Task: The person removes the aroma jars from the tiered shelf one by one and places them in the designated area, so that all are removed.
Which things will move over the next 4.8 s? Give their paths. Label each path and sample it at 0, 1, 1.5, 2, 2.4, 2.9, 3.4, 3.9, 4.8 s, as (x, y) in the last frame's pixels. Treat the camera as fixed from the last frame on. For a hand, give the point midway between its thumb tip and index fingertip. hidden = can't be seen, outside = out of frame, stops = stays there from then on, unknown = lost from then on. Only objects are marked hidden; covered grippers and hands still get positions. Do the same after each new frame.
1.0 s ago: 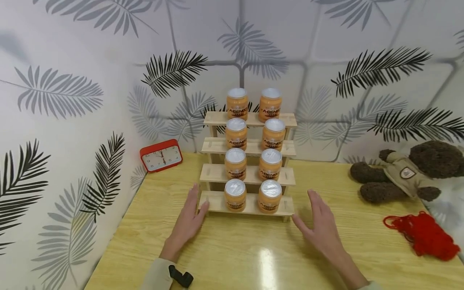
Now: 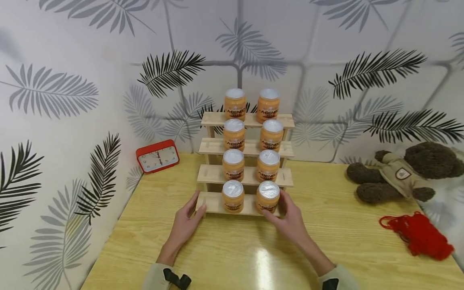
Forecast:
orange aroma jar with silver lid: (268, 197) (268, 197) (268, 197) (271, 197) (277, 198) (282, 200) (293, 202) (307, 200) (312, 189)
right hand: (267, 195) (264, 193) (264, 192) (267, 193) (272, 194) (277, 195) (289, 198) (300, 195) (305, 185)

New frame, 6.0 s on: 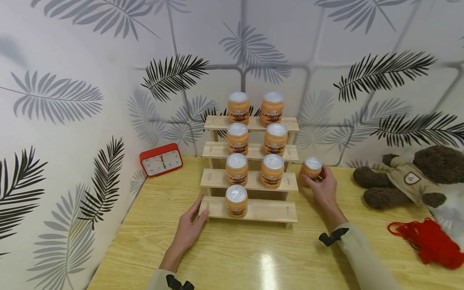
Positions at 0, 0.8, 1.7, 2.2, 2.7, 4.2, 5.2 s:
right hand: (305, 167) (303, 164) (307, 168) (311, 177) (307, 187) (259, 202) (240, 197)

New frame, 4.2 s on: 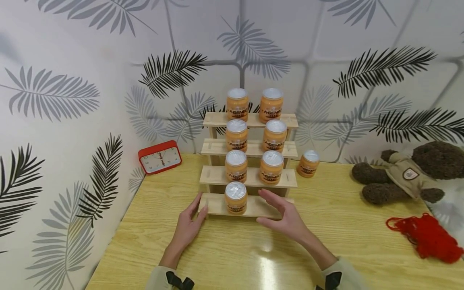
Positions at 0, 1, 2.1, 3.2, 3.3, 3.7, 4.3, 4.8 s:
orange aroma jar with silver lid: (236, 198) (236, 198) (236, 197) (249, 200) (253, 200) (269, 197) (298, 198) (320, 194)
right hand: (258, 199) (240, 194) (236, 193) (250, 196) (253, 196) (268, 194) (295, 194) (316, 189)

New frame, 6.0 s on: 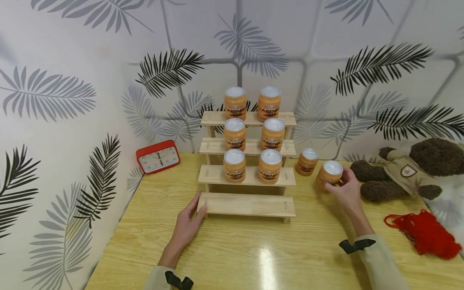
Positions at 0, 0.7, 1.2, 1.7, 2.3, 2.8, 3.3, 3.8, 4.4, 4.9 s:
orange aroma jar with silver lid: (329, 176) (332, 167) (330, 165) stops
right hand: (323, 172) (327, 163) (325, 162) (323, 162) (325, 165) (328, 173) (320, 175) (306, 175) (286, 170) (272, 165)

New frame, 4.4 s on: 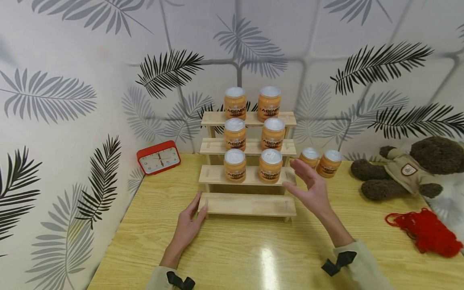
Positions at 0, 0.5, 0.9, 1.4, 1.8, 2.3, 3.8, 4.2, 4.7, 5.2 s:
orange aroma jar with silver lid: (270, 166) (270, 166) (271, 166) (271, 166) (270, 165) (273, 166) (310, 166) (316, 168) (315, 174) (312, 179)
right hand: (287, 170) (273, 165) (270, 164) (267, 163) (268, 164) (269, 164) (304, 163) (309, 164) (309, 169) (308, 175)

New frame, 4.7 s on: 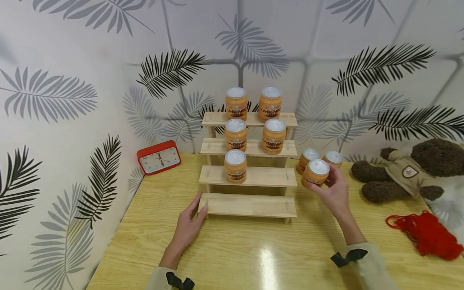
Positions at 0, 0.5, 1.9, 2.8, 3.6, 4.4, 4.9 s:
right hand: (309, 170) (309, 176) (308, 175) (317, 178) (307, 175) (264, 170) (250, 166)

